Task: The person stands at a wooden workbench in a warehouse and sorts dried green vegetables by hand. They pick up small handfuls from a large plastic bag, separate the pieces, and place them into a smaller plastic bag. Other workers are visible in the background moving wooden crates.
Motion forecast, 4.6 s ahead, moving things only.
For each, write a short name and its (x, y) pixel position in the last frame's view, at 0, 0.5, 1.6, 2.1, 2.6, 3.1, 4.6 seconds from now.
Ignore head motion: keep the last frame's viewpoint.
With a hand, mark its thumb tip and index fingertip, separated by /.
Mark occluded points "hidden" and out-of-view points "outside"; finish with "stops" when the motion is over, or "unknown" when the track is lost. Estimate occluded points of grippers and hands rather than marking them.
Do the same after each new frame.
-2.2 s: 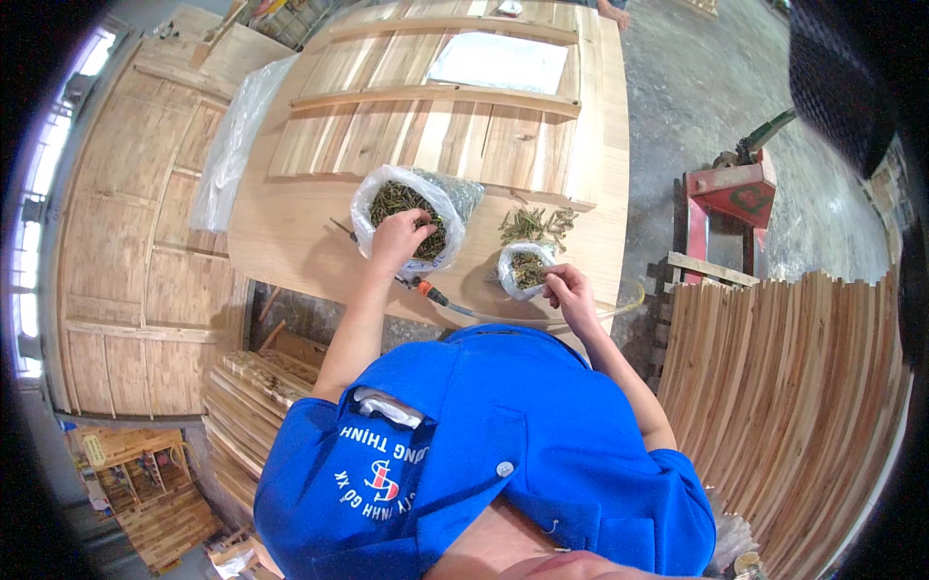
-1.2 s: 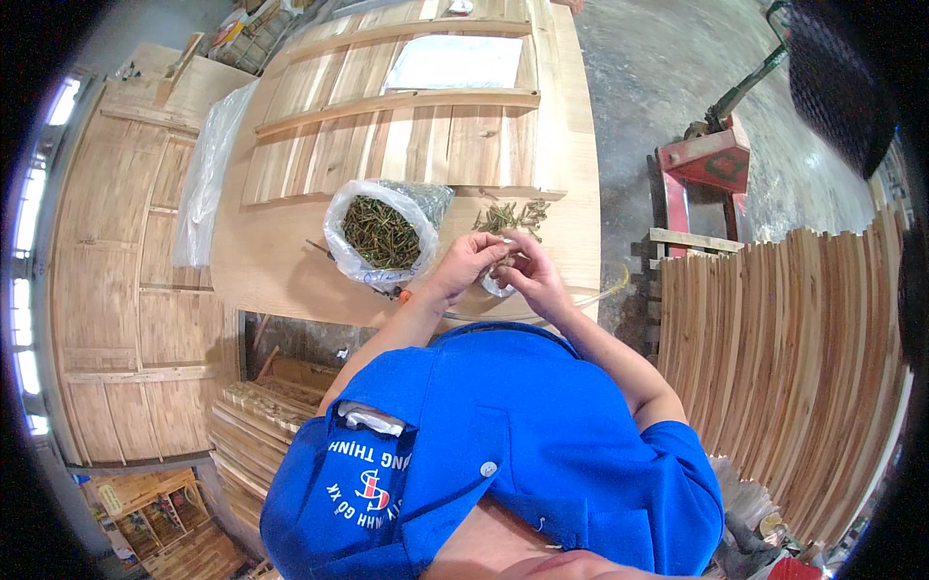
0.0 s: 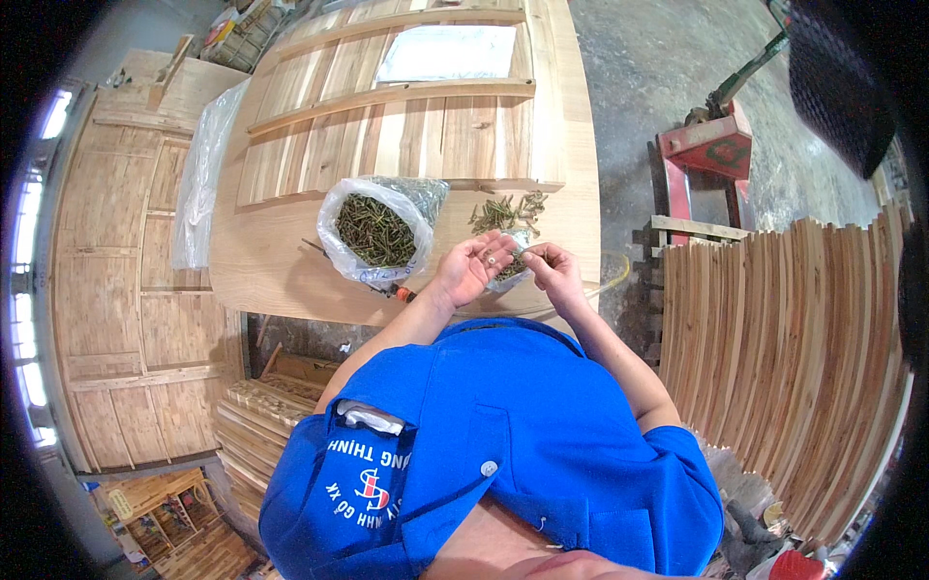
first handful of small greenish screws: (489, 262) (497, 263) (501, 229) (482, 222) (494, 265) (501, 270) (508, 259)
left hand: (483, 241)/(500, 232) (493, 244)/(507, 232) (509, 231)/(502, 226) (484, 219)/(494, 208) (496, 247)/(507, 238) (501, 255)/(514, 242) (511, 265)/(514, 255)
right hand: (527, 256)/(525, 259) (517, 261)/(517, 265) (530, 256)/(520, 253) (548, 266)/(540, 257) (532, 261)/(530, 264) (519, 270)/(521, 272) (546, 252)/(545, 254)

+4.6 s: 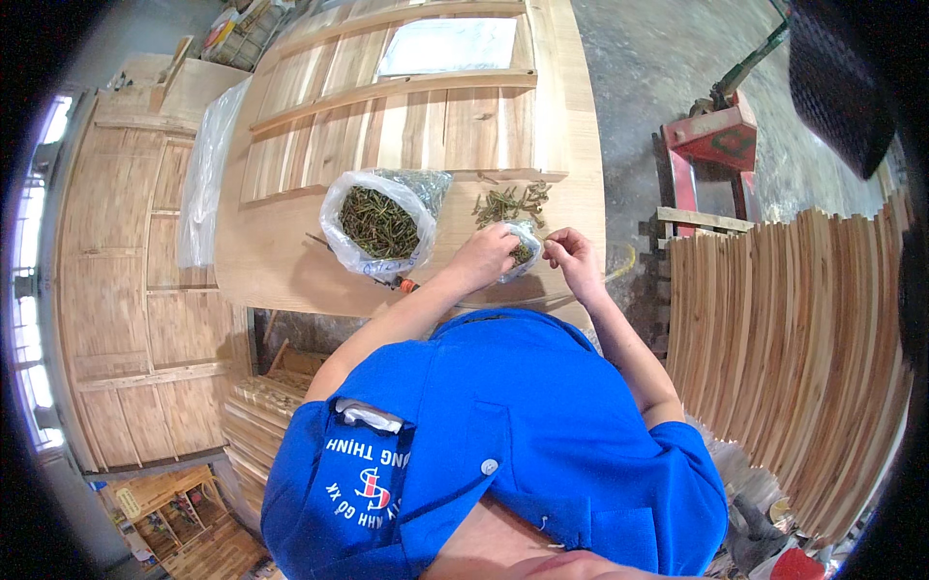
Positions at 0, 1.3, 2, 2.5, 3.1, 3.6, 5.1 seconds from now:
first handful of small greenish screws: (509, 249) (512, 250) (514, 245) (479, 260) (403, 291) (428, 279) hidden
left hand: (513, 255)/(515, 245) (503, 240)/(511, 242) (511, 243)/(512, 243) (480, 259)/(481, 257) (399, 285)/(404, 279) (432, 269)/(446, 259) (438, 313)/(444, 305)
right hand: (547, 241)/(547, 244) (531, 253)/(532, 251) (525, 253)/(522, 247) (490, 267)/(481, 256) (413, 289)/(405, 290) (491, 242)/(491, 240) (430, 248)/(425, 242)

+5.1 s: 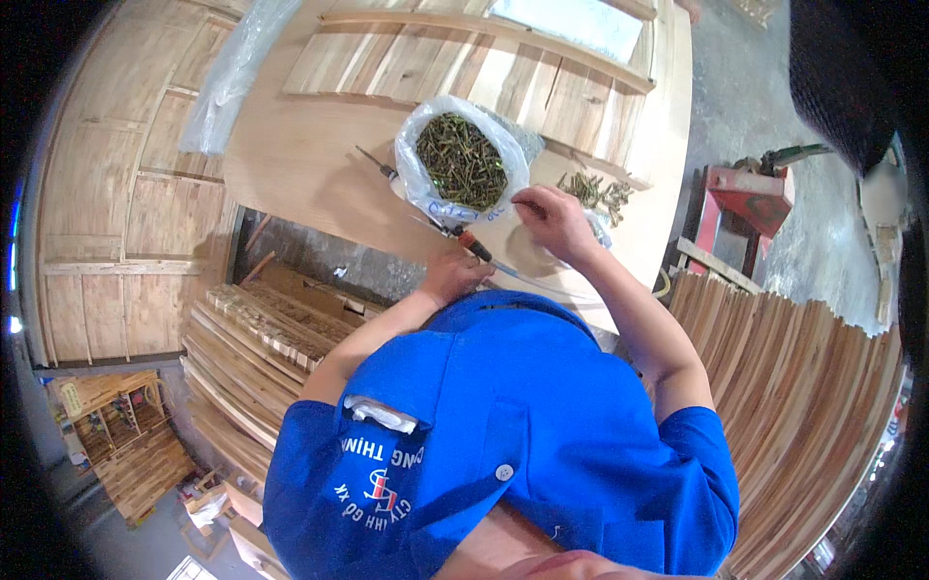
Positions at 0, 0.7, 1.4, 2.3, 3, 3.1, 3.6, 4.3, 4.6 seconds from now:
second handful of small greenish screws: hidden hidden (466, 178) (498, 169) (532, 236) (536, 234) (553, 232) (546, 247) (536, 238)
left hand: (483, 274)/(492, 267) (488, 275)/(487, 268) (487, 270)/(484, 266) (489, 273)/(484, 268) (532, 230)/(535, 225) (536, 228)/(541, 223) (556, 227)/(560, 227) (549, 248)/(554, 250) (546, 231)/(551, 227)
right hand: (522, 209)/(517, 200) (468, 191)/(456, 172) (470, 191)/(468, 185) (497, 143)/(497, 153) (558, 218)/(556, 221) (564, 224)/(562, 227) (561, 237)/(558, 233) (562, 249)/(554, 244) (577, 232)/(571, 229)

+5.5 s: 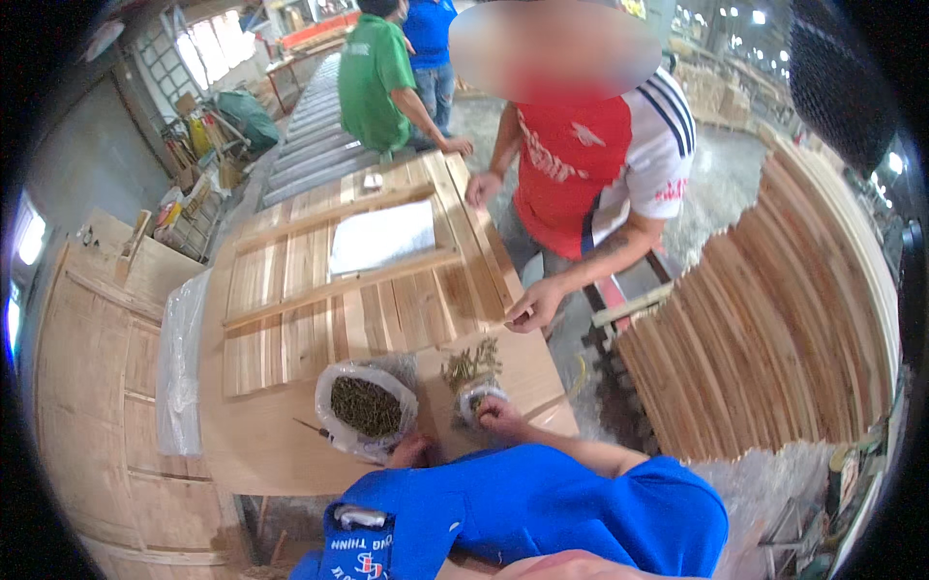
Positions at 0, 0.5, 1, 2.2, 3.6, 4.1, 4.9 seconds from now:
left hand: (437, 432)/(446, 430) (418, 441)/(426, 446) (409, 454)/(415, 455) (443, 435)/(453, 430) (439, 434)/(443, 430) (446, 434)/(449, 431) (452, 429)/(453, 428)
right hand: (485, 414)/(486, 413) (493, 419)/(493, 415) (512, 430)/(516, 417) (573, 384)/(575, 376) (463, 441)/(465, 434) (467, 439)/(468, 433) (467, 431)/(464, 428)

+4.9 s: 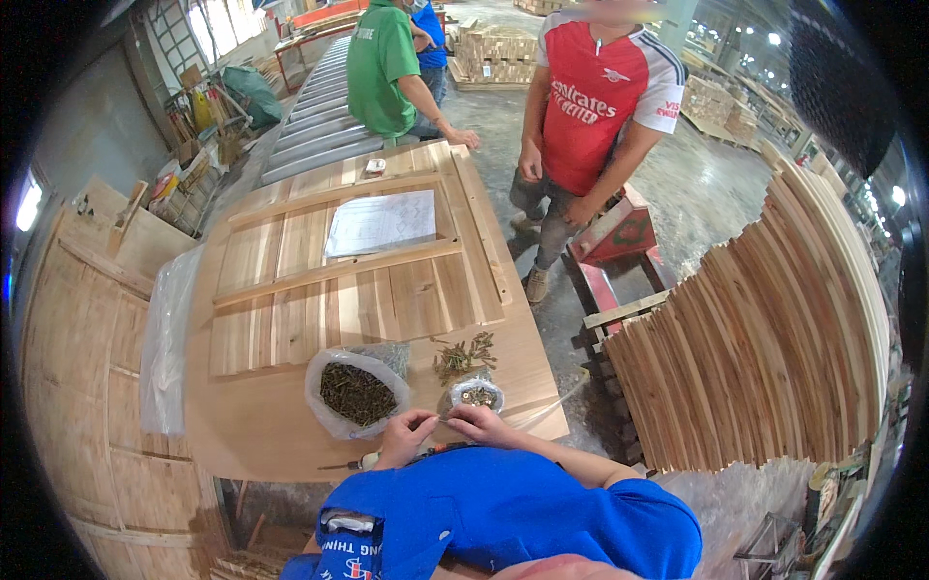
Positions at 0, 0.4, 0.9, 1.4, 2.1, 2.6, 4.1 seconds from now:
second handful of small greenish screws: (438, 419) (437, 422) (438, 427) (442, 426) (453, 366) (448, 376) (449, 405)
left hand: (436, 421)/(436, 420) (436, 422)/(432, 422) (439, 429)/(439, 425) (440, 426)/(441, 422) (461, 369)/(453, 372) (447, 373)/(454, 364) (444, 403)/(445, 401)
right hand: (451, 424)/(447, 420) (446, 427)/(442, 421) (446, 434)/(438, 428) (450, 430)/(442, 431) (496, 385)/(493, 383) (499, 384)/(495, 381) (455, 402)/(451, 404)

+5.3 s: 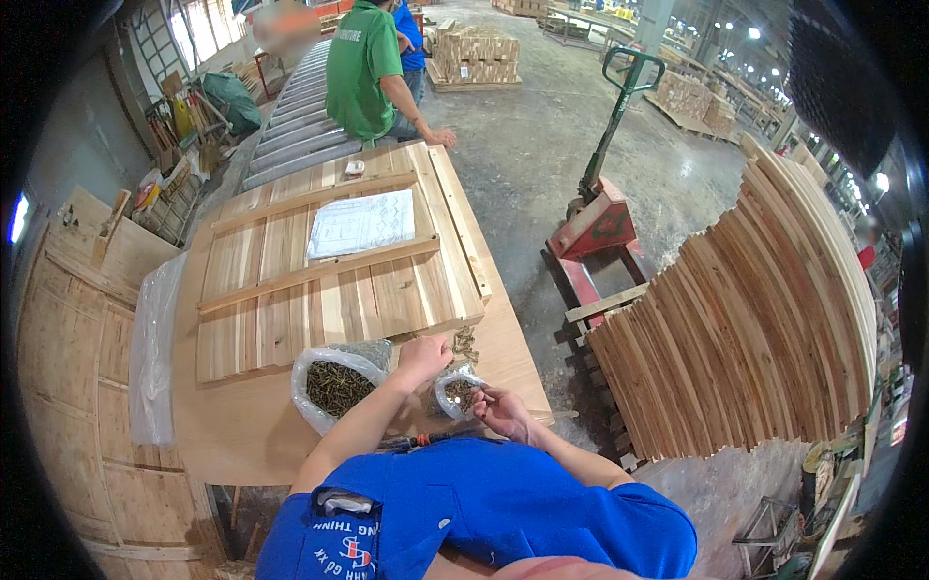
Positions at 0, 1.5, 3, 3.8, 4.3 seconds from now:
second handful of small greenish screws: (446, 349) (442, 402) (438, 366) (447, 379) (436, 394)
left hand: (449, 354)/(442, 354) (435, 398)/(437, 394) (441, 369)/(430, 371) (433, 380)/(438, 371) (428, 390)/(432, 388)
right hand: (481, 395)/(473, 388) (452, 398)/(448, 398) (465, 383)/(458, 386) (467, 378)/(468, 374) (458, 390)/(458, 384)

